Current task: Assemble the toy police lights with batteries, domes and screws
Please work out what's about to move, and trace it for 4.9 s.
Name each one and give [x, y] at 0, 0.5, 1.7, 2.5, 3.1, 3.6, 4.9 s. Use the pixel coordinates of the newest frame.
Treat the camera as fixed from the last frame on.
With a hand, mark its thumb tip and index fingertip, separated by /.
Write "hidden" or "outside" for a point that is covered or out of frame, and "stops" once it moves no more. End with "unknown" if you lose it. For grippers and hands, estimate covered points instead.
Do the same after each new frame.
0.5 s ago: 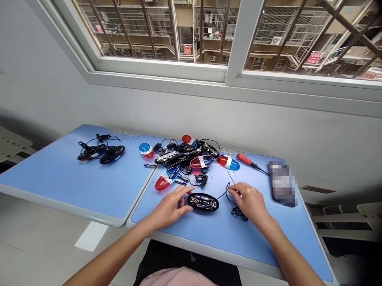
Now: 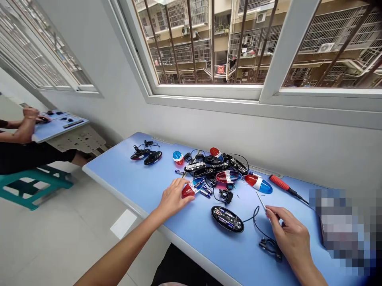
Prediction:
red, white and blue dome: [193, 188] [193, 189] [202, 190] [198, 192] [194, 194] [217, 255] [225, 216]
blue and silver AA battery: [207, 190] hidden [189, 221] hidden hidden [214, 191] [214, 191]
left hand: [192, 194]/[191, 184] [195, 191]/[193, 188] [199, 187]/[198, 188] [197, 187]/[197, 188] [192, 184]/[190, 195] [216, 240]/[214, 244] [212, 216]/[218, 206]
right hand: [269, 211]/[266, 209] [272, 211]/[268, 209] [186, 236]/[180, 228] [222, 187]/[216, 187] [239, 223]/[235, 210] [227, 274]/[224, 251] [232, 225]/[230, 207]

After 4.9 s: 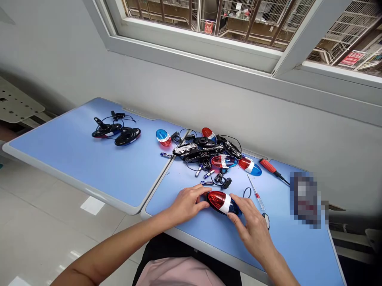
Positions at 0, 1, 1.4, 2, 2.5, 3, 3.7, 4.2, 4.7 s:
black oval toy light base with wired switch: [220, 207] [217, 215] [221, 208] [224, 220] [223, 219] [218, 214] [225, 208] stops
red, white and blue dome: [223, 203] [219, 210] [221, 213] [222, 231] hidden hidden hidden hidden hidden
left hand: [209, 202]/[214, 192] [209, 213]/[213, 200] [211, 218]/[210, 204] [210, 214]/[217, 215] [207, 214]/[214, 218] [213, 226]/[218, 207] [223, 215]/[230, 202] stops
right hand: [232, 211]/[230, 194] [234, 223]/[237, 204] [232, 226]/[238, 208] [236, 234]/[242, 225] [232, 235]/[237, 225] [232, 224]/[230, 217] [261, 203]/[256, 202] [249, 203]/[247, 203] [254, 197]/[251, 198]

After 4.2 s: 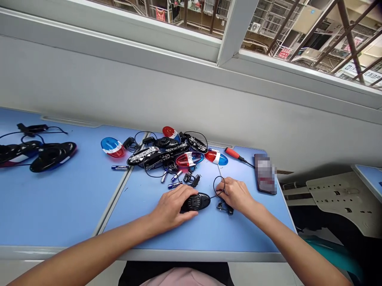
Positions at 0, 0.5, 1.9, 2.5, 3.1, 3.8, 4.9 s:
small thin screwdriver with red and clear handle: [221, 175] [221, 175] [221, 175] [221, 175] [221, 175] [221, 175] [232, 204]
right hand: [220, 191]/[218, 191] [223, 184]/[220, 186] [206, 207]/[204, 205] [215, 201]/[207, 199] [208, 209]/[206, 209] [231, 192]/[232, 194] [245, 206]/[232, 203]

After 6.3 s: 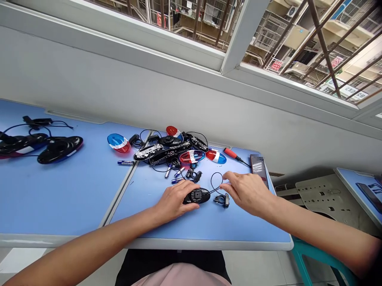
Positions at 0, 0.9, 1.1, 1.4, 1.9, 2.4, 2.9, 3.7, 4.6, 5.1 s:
small thin screwdriver with red and clear handle: [222, 185] [223, 193] [222, 193] [219, 191] [219, 192] [261, 205] [262, 176] [266, 181] [253, 180] [194, 173]
left hand: [197, 204]/[200, 189] [197, 203]/[201, 188] [197, 204]/[201, 189] [197, 204]/[201, 188] [197, 205]/[202, 189] [195, 205]/[202, 187] [211, 174]/[212, 174] [221, 166]/[222, 166] [192, 179]/[189, 181] [181, 183]/[182, 187]
right hand: [222, 185]/[226, 184] [225, 192]/[231, 193] [224, 191]/[232, 190] [222, 190]/[230, 189] [219, 188]/[227, 187] [269, 204]/[258, 201] [265, 183]/[258, 176] [268, 187]/[261, 180] [254, 188]/[251, 180] [197, 194]/[196, 178]

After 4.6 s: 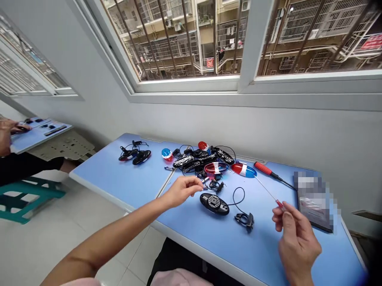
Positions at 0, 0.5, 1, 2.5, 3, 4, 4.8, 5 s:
small thin screwdriver with red and clear handle: [276, 201] [208, 181] [208, 188] [206, 193] [201, 194] [199, 193] [195, 191] [195, 191]
left hand: [204, 186]/[203, 188] [198, 190]/[200, 194] [202, 189]/[204, 193] [203, 210]/[206, 198] stops
right hand: [282, 213]/[280, 203] [211, 203]/[207, 186] [212, 207]/[208, 190] [212, 195]/[207, 195] [206, 194]/[203, 197] [203, 193]/[201, 196] [193, 186]/[199, 189] [194, 187]/[203, 189]

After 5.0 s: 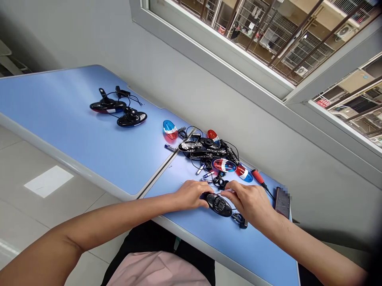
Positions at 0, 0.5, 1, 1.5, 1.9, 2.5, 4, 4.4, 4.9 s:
black oval toy light base with wired switch: [217, 204] [217, 204] [217, 204] [217, 205] [217, 204] [218, 207] [218, 208] [222, 211] [220, 213]
small thin screwdriver with red and clear handle: [220, 194] [221, 192] [220, 195] [219, 195] [220, 193] [220, 198] [228, 200] [280, 228] [260, 223]
left hand: [208, 206]/[213, 196] [208, 207]/[213, 196] [207, 207]/[212, 196] [207, 208]/[212, 197] [208, 207]/[213, 197] [208, 207]/[212, 197] [209, 208]/[211, 198] [209, 217]/[226, 202] [227, 198]/[217, 205]
right hand: [223, 191]/[227, 193] [225, 191]/[224, 189] [223, 196]/[221, 192] [221, 192]/[230, 193] [225, 191]/[229, 192] [226, 196]/[231, 198] [235, 190]/[236, 199] [294, 236]/[280, 236] [268, 232]/[260, 228]

